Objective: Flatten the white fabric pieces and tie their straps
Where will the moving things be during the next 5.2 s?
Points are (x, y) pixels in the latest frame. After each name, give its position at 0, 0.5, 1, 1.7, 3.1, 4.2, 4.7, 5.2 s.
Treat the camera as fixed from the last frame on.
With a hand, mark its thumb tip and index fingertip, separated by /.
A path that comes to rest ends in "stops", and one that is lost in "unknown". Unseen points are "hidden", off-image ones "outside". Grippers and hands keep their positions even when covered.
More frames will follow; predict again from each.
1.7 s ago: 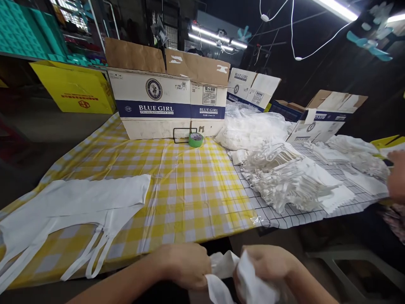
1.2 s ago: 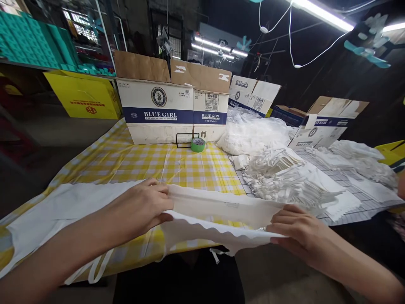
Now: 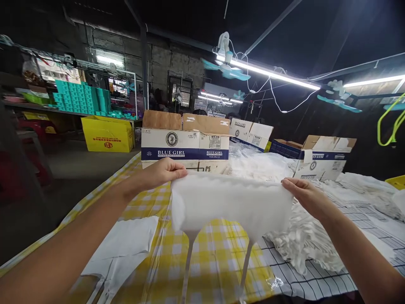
white strapped camisole top: (229, 203) (219, 225) (202, 239) (207, 237) (231, 183) (185, 281) (186, 277) (229, 252)
left hand: (189, 174)/(178, 182) (188, 195)/(177, 200) (184, 220)/(179, 225) (186, 217)/(182, 223) (182, 169)/(184, 167) outside unknown
right hand: (282, 183)/(284, 193) (255, 200)/(259, 207) (210, 243)/(206, 228) (244, 225)/(242, 229) unknown

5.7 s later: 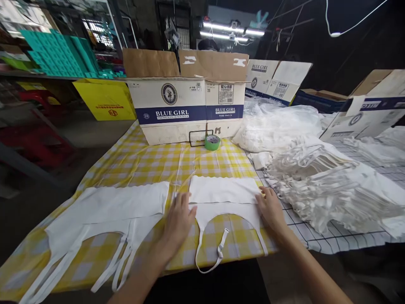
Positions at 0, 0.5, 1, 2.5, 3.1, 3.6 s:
left hand: (194, 208)/(193, 198) (203, 281)/(198, 284) (233, 236)/(241, 228) (320, 263)/(318, 244) (272, 227)/(276, 231) (238, 201)/(240, 205)
right hand: (259, 195)/(259, 188) (261, 216)/(258, 208) (264, 262)/(269, 255) (329, 267)/(320, 251) (284, 234)/(273, 228) (268, 218)/(257, 211)

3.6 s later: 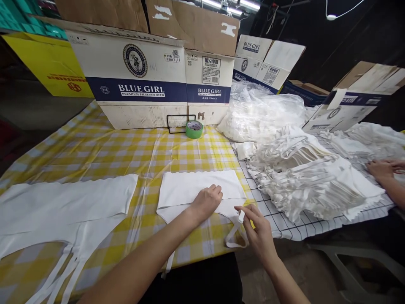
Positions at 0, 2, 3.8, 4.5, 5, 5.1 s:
white strapped camisole top: (199, 191) (197, 194) (196, 205) (180, 225) (190, 210) (191, 208)
left hand: (216, 196)/(218, 200) (220, 193)/(219, 195) (181, 225)/(190, 203) outside (231, 266)/(233, 283) (229, 265)/(231, 283)

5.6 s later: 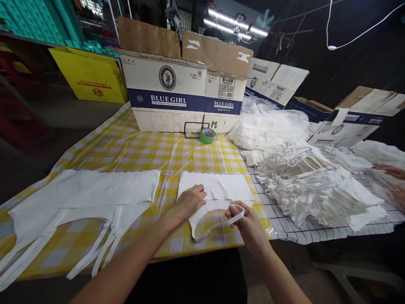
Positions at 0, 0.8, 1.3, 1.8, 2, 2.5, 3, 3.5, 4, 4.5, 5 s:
white strapped camisole top: (215, 191) (214, 191) (212, 194) (214, 195) (214, 195) (213, 190) (216, 192) (217, 189) (218, 188) (219, 182) (218, 183)
left hand: (204, 200)/(205, 199) (209, 191)/(201, 195) (211, 190)/(200, 195) (208, 191)/(201, 196) (205, 192)/(203, 196) (200, 193)/(202, 195) (203, 172)/(199, 175) (202, 170)/(199, 173) (202, 167)/(199, 168) (200, 162)/(202, 162) (195, 168)/(203, 165)
right hand: (232, 205)/(230, 208) (207, 190)/(204, 190) (205, 189)/(204, 190) (213, 193)/(205, 192) (214, 194)/(206, 196) (221, 204)/(216, 195) (231, 179)/(229, 181) (237, 175)/(236, 178) (238, 173)/(240, 179) (240, 175)/(239, 177) (243, 178)/(241, 176)

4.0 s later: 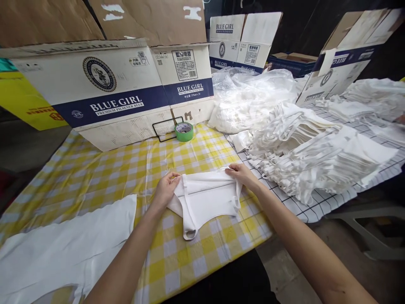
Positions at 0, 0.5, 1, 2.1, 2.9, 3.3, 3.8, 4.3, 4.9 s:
white strapped camisole top: (207, 195) (207, 189) (206, 190) (207, 185) (213, 188) (209, 191) (206, 194) (202, 197) (200, 197)
left hand: (182, 177)/(181, 178) (177, 173)/(181, 171) (174, 182)/(184, 173) (172, 190)/(179, 167) (191, 187)/(189, 190) (182, 186)/(182, 195) (167, 226)/(163, 211) (182, 192)/(191, 185) (172, 223)/(176, 224)
right hand: (227, 170)/(231, 175) (228, 172)/(229, 173) (234, 173)/(231, 172) (240, 179)/(233, 176) (255, 183)/(253, 181) (232, 202)/(231, 198) (236, 203)/(235, 196) (221, 180)/(216, 175) (232, 201)/(230, 206)

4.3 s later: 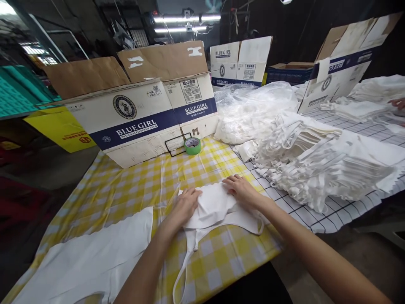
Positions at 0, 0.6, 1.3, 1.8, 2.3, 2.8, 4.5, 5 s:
white strapped camisole top: (213, 207) (211, 207) (214, 216) (219, 221) (221, 222) (221, 238) (203, 290) (211, 302)
left hand: (194, 202)/(202, 196) (186, 233)/(190, 234) (185, 235)/(182, 228) (187, 242)/(185, 222) (179, 228)/(182, 225) (169, 232)/(173, 225) unknown
right hand: (230, 189)/(225, 185) (242, 210)/(240, 215) (251, 230)/(245, 228) (256, 212)/(251, 208) (266, 202)/(264, 202) (260, 210)/(251, 209) (229, 277)/(221, 241) (221, 246)/(222, 252)

